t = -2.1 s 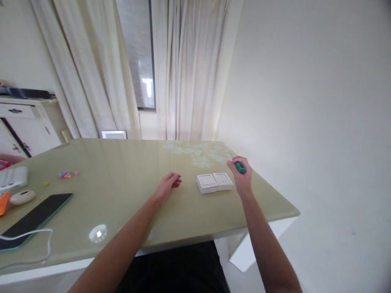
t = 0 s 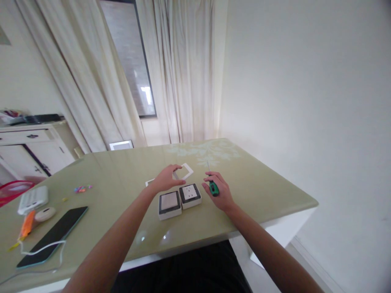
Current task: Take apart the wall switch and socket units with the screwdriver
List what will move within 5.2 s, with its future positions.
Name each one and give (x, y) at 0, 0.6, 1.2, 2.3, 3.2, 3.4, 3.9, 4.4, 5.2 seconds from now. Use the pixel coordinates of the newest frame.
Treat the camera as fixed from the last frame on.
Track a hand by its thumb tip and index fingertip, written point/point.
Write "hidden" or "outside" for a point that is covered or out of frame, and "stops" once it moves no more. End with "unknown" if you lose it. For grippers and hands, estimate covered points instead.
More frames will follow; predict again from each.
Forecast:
green-handled screwdriver: (212, 185) (214, 182) (180, 189) (187, 198) (187, 197) (181, 193) (191, 202) (186, 200) (193, 213)
wall switch unit: (169, 204) (169, 204) (170, 206) (175, 215) (166, 214) stops
white square cover frame: (183, 172) (191, 177) stops
left hand: (186, 182)/(182, 170) (178, 192)/(177, 185) (178, 217)/(178, 196) (179, 212)/(182, 208) (175, 211)/(177, 205) (176, 214)/(177, 208) (174, 211)/(177, 206) stops
right hand: (204, 183)/(204, 182) (207, 182)/(207, 180) (176, 175)/(182, 176) (194, 191)/(189, 196) (188, 202)/(185, 202) (184, 197)/(187, 201) (191, 207)/(187, 206) (187, 205)/(185, 206) (190, 220)/(185, 212)

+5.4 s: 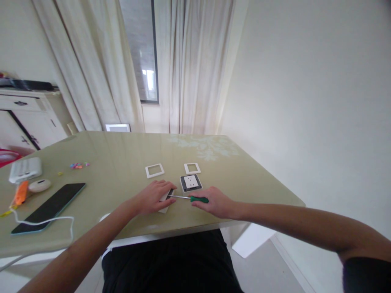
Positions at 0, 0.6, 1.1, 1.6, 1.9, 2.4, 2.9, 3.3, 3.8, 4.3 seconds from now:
green-handled screwdriver: (193, 199) (193, 197) (190, 203) (189, 186) (193, 195) (192, 200) (193, 201) (194, 200) (192, 199) (192, 195)
wall switch unit: (167, 199) (167, 199) (165, 197) (167, 198) (167, 197) (167, 196) (164, 195) (156, 199) (159, 200) (165, 199)
white switch rocker: hidden hidden hidden hidden hidden hidden (164, 191) (157, 194) (163, 195) (165, 198)
left hand: (176, 199)/(177, 192) (177, 198)/(177, 192) (175, 197)/(175, 190) (177, 197)/(177, 191) (176, 196)/(176, 191) (175, 195)/(176, 189) (172, 197)/(174, 185) (162, 197)/(156, 177) (164, 202)/(155, 180) (172, 206)/(173, 189)
right hand: (191, 204)/(186, 198) (191, 203)/(187, 199) (188, 208)/(184, 203) (189, 191)/(189, 192) (192, 200)/(189, 199) (189, 206)/(186, 201) (190, 207)/(186, 201) (192, 204)/(189, 198) (190, 205)/(185, 197) (193, 201)/(190, 195)

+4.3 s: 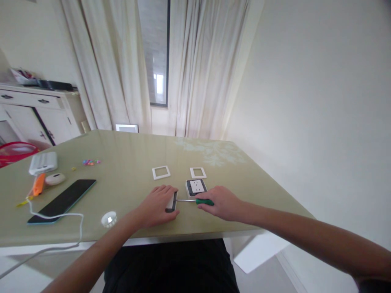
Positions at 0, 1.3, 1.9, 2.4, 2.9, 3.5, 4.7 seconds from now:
green-handled screwdriver: (198, 201) (201, 197) (205, 209) (197, 199) (187, 188) (195, 200) (204, 192)
white switch rocker: (170, 201) (174, 201) (171, 194) (149, 185) (145, 189) stops
left hand: (176, 210)/(178, 193) (182, 211)/(179, 197) (179, 193)/(174, 186) (159, 187)/(155, 179) (177, 191)/(179, 199) (177, 191)/(176, 196) (177, 193)/(181, 193)
right hand: (198, 207)/(195, 201) (200, 203)/(198, 203) (205, 212)/(199, 209) (196, 205)/(192, 200) (186, 196)/(187, 196) (195, 207)/(190, 204) (206, 194)/(206, 185)

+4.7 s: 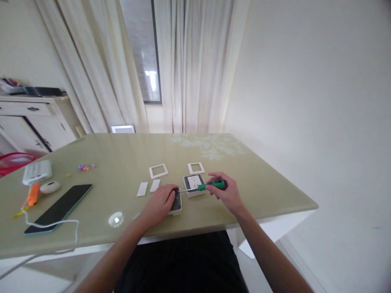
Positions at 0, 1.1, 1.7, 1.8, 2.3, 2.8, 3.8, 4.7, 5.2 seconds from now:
green-handled screwdriver: (202, 187) (192, 181) (191, 179) (192, 178) (189, 180) stops
wall switch unit: (174, 203) (182, 208) stops
left hand: (175, 190)/(179, 190) (180, 196)/(186, 195) stops
right hand: (203, 189)/(204, 180) (190, 171)/(193, 166) (186, 169)/(188, 163) (188, 167)/(190, 162) (184, 173)/(184, 166) (181, 163)/(191, 166) (180, 174)/(175, 173) (182, 166)/(189, 167) (183, 170)/(180, 171)

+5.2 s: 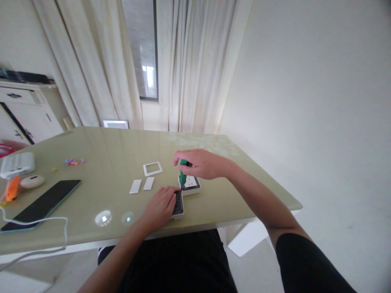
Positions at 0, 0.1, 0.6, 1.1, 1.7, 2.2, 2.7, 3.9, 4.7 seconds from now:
left hand: (175, 193)/(181, 193) (175, 194)/(181, 193) (176, 194)/(181, 192) (176, 194)/(181, 192) (175, 194)/(181, 192) (175, 194)/(181, 192) (176, 193)/(181, 193) (186, 191)/(182, 194) (185, 190)/(187, 190)
right hand: (180, 168)/(177, 169) (180, 171)/(174, 169) (178, 163)/(184, 165) (182, 175)/(175, 172) (183, 172)/(180, 173) (185, 173)/(179, 168) (178, 164)/(186, 165) (177, 178)/(175, 170) (176, 174)/(181, 169)

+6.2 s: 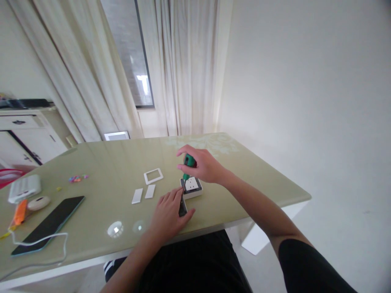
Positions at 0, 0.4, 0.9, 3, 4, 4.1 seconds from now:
green-handled screwdriver: (186, 173) (216, 165) (219, 166) (219, 170) (171, 183) (170, 186)
wall switch unit: (181, 207) (167, 197) (157, 185) (164, 170) (178, 212) (178, 213)
left hand: (190, 207)/(185, 190) (172, 193)/(171, 186) (151, 180)/(155, 169) (154, 155)/(165, 158) (183, 226)/(177, 196) (182, 227)/(176, 198)
right hand: (178, 166)/(177, 157) (221, 153)/(226, 156) (227, 156)/(231, 159) (226, 159)/(231, 162) (163, 166)/(169, 167) (162, 169)/(168, 170)

